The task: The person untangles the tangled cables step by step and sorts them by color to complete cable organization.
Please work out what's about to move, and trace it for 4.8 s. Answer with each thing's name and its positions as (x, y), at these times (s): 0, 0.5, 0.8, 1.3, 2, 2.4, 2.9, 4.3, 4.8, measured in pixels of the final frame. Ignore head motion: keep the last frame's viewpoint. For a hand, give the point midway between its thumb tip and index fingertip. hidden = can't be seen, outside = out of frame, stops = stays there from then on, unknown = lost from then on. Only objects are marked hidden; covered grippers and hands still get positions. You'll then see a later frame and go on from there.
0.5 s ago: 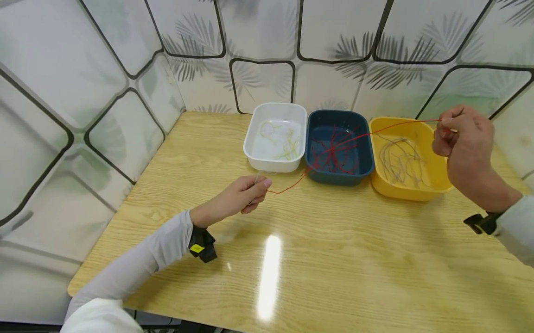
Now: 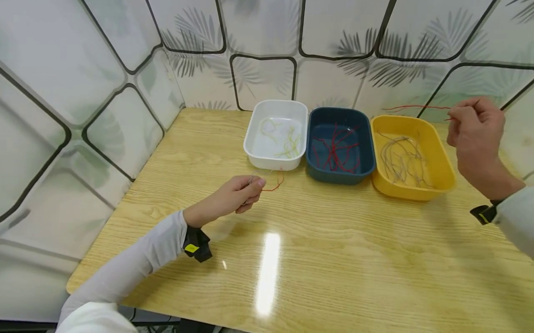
long red cable: (419, 106) (348, 148) (343, 152) hidden hidden hidden hidden hidden hidden
short red cable: (272, 190) (276, 190) (276, 191) (278, 190) (291, 211) (299, 221) (317, 183) (333, 152) hidden
thin grey cable: hidden (252, 183) (252, 184) (255, 181) (274, 192) (273, 196) (267, 187) (268, 195) (282, 195)
left hand: (257, 190) (258, 193) (258, 193) (262, 192) (279, 207) (276, 212) (270, 205) (275, 197) (290, 198)
right hand: (449, 111) (365, 145) (352, 156) (344, 164) (306, 214) (318, 226) (347, 192) (337, 156) (303, 188)

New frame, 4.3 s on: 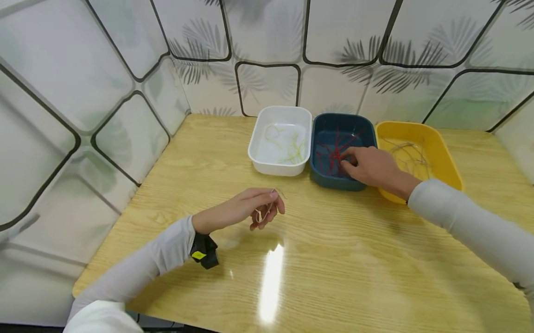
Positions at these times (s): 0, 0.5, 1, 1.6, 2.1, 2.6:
thin grey cable: (272, 200) (286, 200) (296, 210) (320, 214) (352, 196) hidden
left hand: (280, 203) (294, 203) (305, 214) (284, 192) (275, 196) unknown
right hand: (341, 161) (307, 193) (307, 213) (337, 225) (370, 203) unknown

